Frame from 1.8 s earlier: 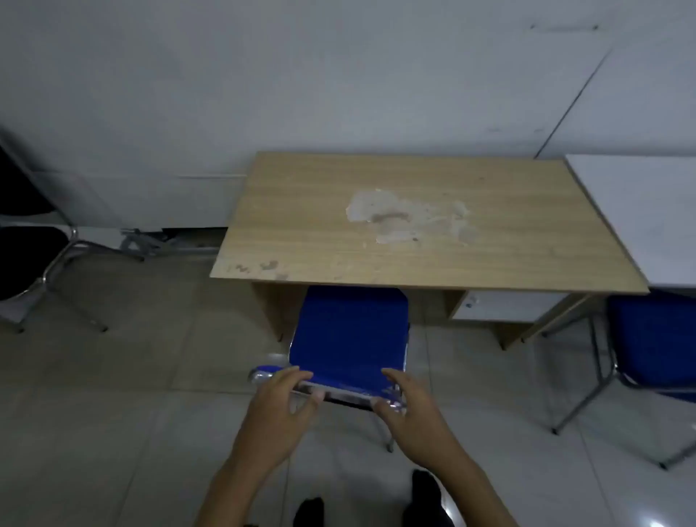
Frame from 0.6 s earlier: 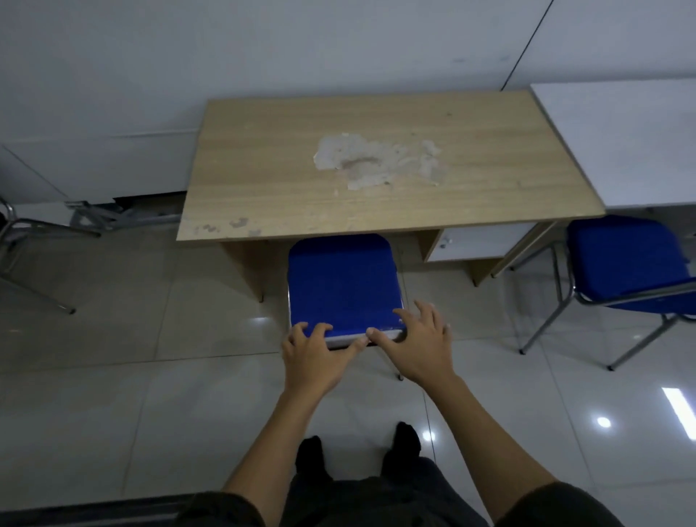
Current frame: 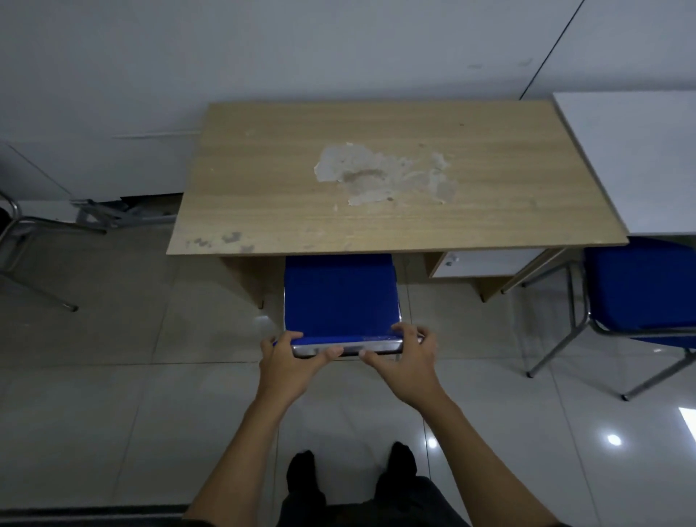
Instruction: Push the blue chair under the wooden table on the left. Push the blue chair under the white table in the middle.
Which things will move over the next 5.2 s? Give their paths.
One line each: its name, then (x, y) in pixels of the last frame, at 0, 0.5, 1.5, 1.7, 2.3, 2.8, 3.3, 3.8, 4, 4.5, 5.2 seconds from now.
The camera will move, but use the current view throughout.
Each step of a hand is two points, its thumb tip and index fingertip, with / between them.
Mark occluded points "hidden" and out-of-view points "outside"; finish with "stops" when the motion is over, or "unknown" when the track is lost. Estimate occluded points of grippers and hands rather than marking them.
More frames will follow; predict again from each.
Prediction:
blue padded metal chair: (343, 310) (338, 282) (327, 270) stops
blue padded metal chair: (644, 296) (644, 296) (644, 296) (644, 296) (644, 296) (644, 296) (632, 292) (629, 297) (637, 302) (645, 310) (633, 284)
left hand: (340, 348)/(306, 336) (328, 269)/(299, 269) (424, 282)/(417, 279) (544, 325)/(532, 318) outside outside outside outside outside outside outside
right hand: (361, 356)/(388, 329) (347, 274)/(373, 262) (426, 289)/(445, 269) (549, 331)/(563, 310) outside outside outside outside outside outside outside

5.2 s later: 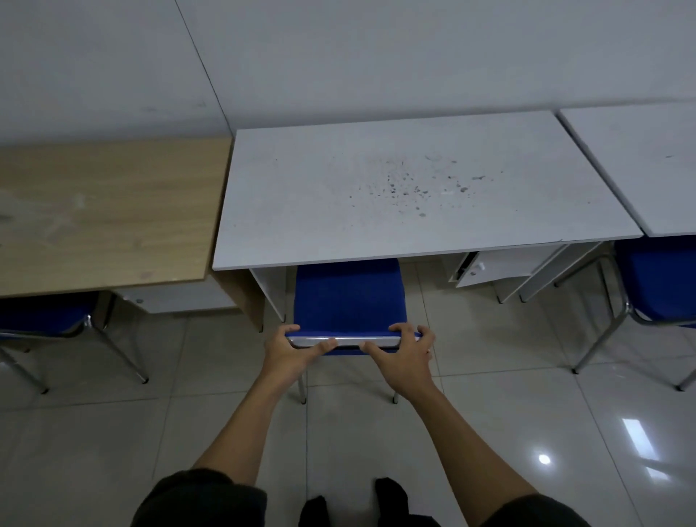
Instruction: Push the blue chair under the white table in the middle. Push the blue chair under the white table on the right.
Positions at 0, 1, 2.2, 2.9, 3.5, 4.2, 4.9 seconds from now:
blue padded metal chair: (349, 310) (355, 295) (339, 283) stops
blue padded metal chair: (661, 283) (661, 283) (661, 283) (661, 283) (695, 283) outside (684, 273)
left hand: (333, 340)/(300, 325) (352, 251)/(319, 256) (607, 267)/(598, 267) outside outside outside outside
right hand: (362, 344)/(387, 328) (376, 257)/(398, 251) (614, 281)/(614, 272) outside outside outside outside

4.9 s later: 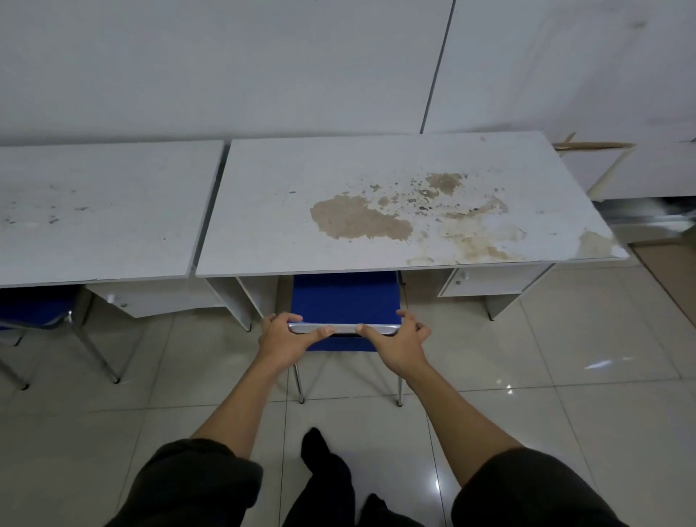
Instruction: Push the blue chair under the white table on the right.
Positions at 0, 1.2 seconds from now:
left hand: (332, 327)/(303, 322) (332, 262)/(308, 270)
right hand: (358, 327)/(395, 313) (355, 265)/(398, 246)

